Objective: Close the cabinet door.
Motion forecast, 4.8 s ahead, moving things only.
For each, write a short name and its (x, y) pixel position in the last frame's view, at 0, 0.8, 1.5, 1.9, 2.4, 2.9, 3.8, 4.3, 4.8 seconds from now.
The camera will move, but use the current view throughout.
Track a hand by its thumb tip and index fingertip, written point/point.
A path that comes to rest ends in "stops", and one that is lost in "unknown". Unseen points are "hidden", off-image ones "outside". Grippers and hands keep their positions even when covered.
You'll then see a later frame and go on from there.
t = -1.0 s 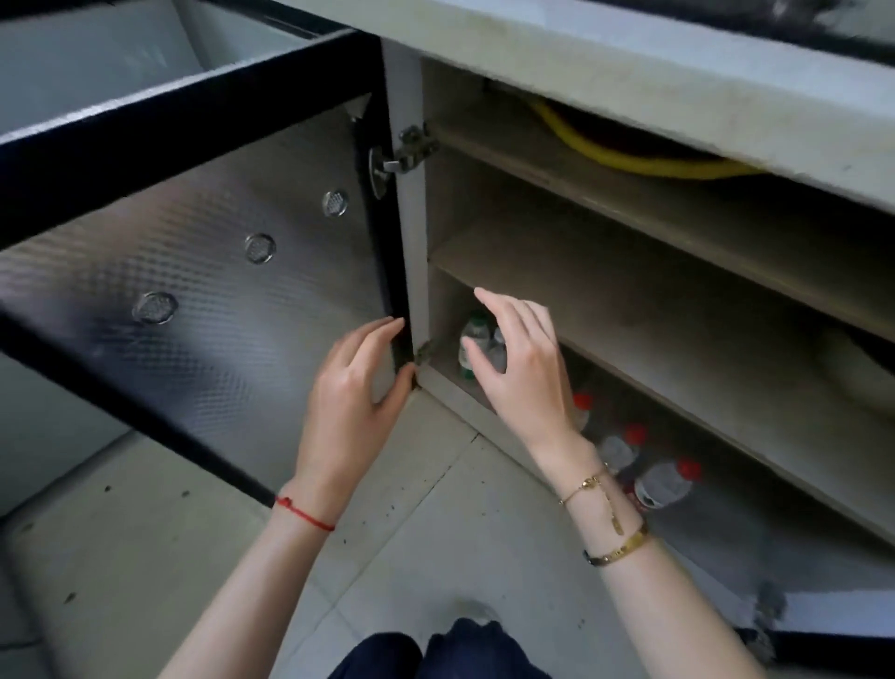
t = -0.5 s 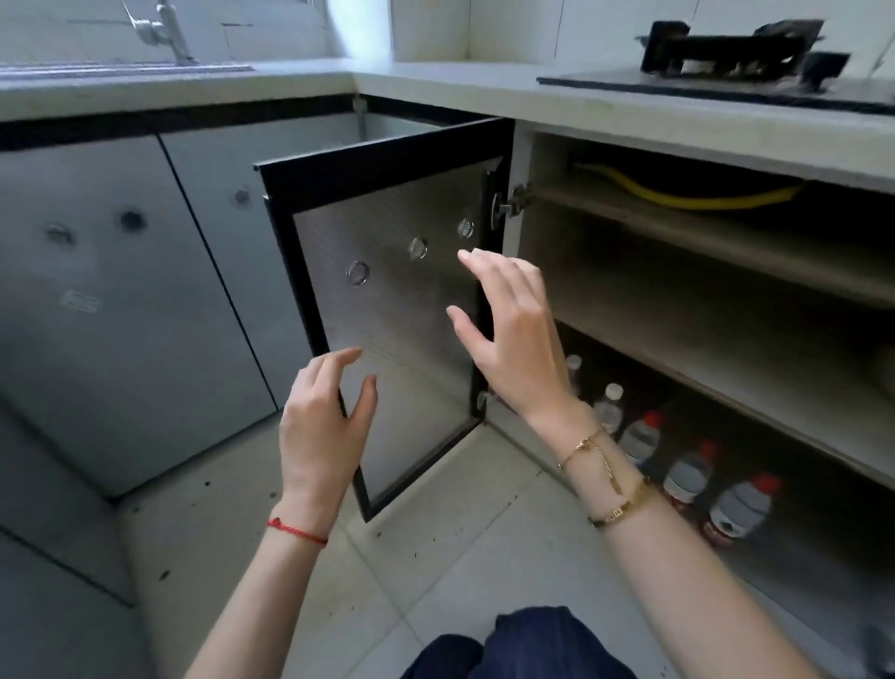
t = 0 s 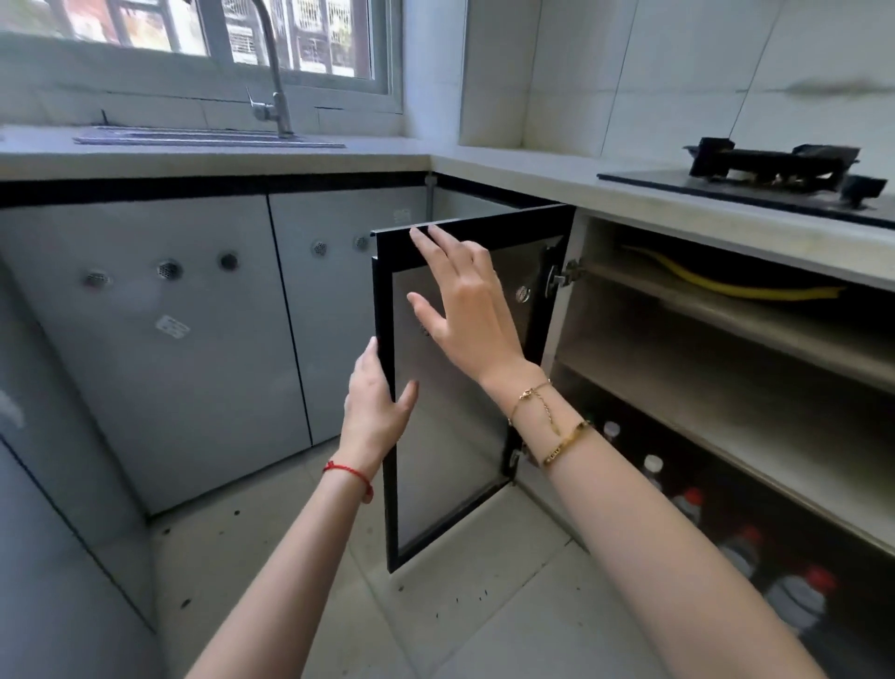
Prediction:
grey cabinet door with black trim, left-hinged: (456, 389) (543, 416) (613, 411) (619, 395) (618, 393) (617, 403) stops
left hand: (413, 382)/(374, 336) (537, 444)/(544, 401) (732, 457)/(746, 396) (756, 447)/(766, 387) (750, 446)/(761, 388) (869, 554)/(893, 473) unknown
right hand: (415, 293)/(424, 231) (569, 350)/(607, 284) (812, 359)/(865, 297) (840, 345)/outside (845, 344)/outside outside unknown

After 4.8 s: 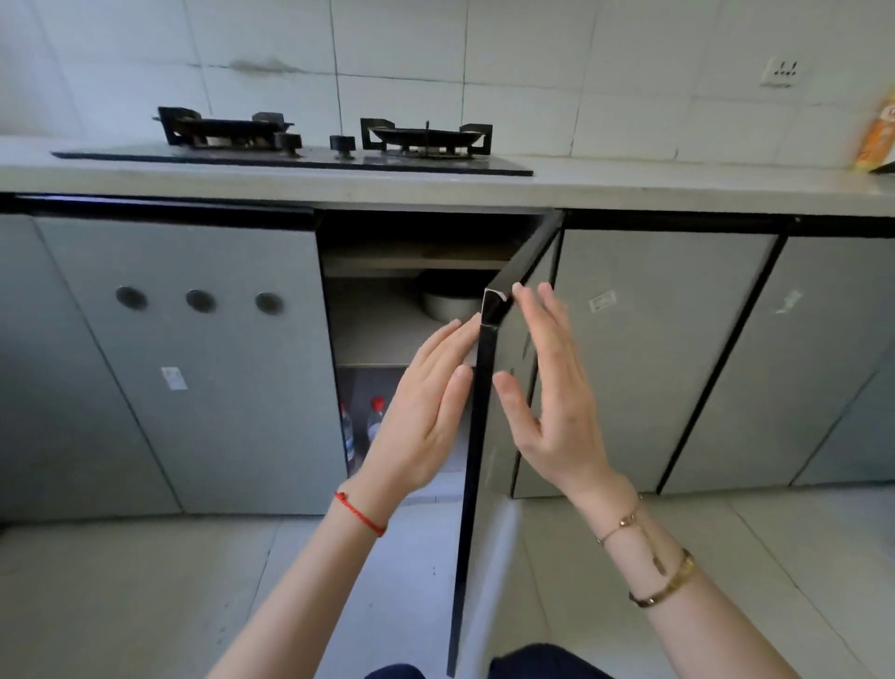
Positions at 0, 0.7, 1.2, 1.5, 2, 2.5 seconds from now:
grey cabinet door with black trim, right-hinged: (496, 434) (449, 388) (440, 353) (437, 339) stops
left hand: (465, 364)/(481, 322) (348, 362)/(332, 308) (335, 352)/(308, 298) (336, 343)/(307, 292) (344, 333)/(313, 284) (323, 327)/(301, 278)
right hand: (500, 363)/(522, 296) (367, 295)/(361, 241) (335, 268)/(332, 217) (325, 264)/(331, 211) (318, 269)/(332, 208) (321, 263)/(330, 203)

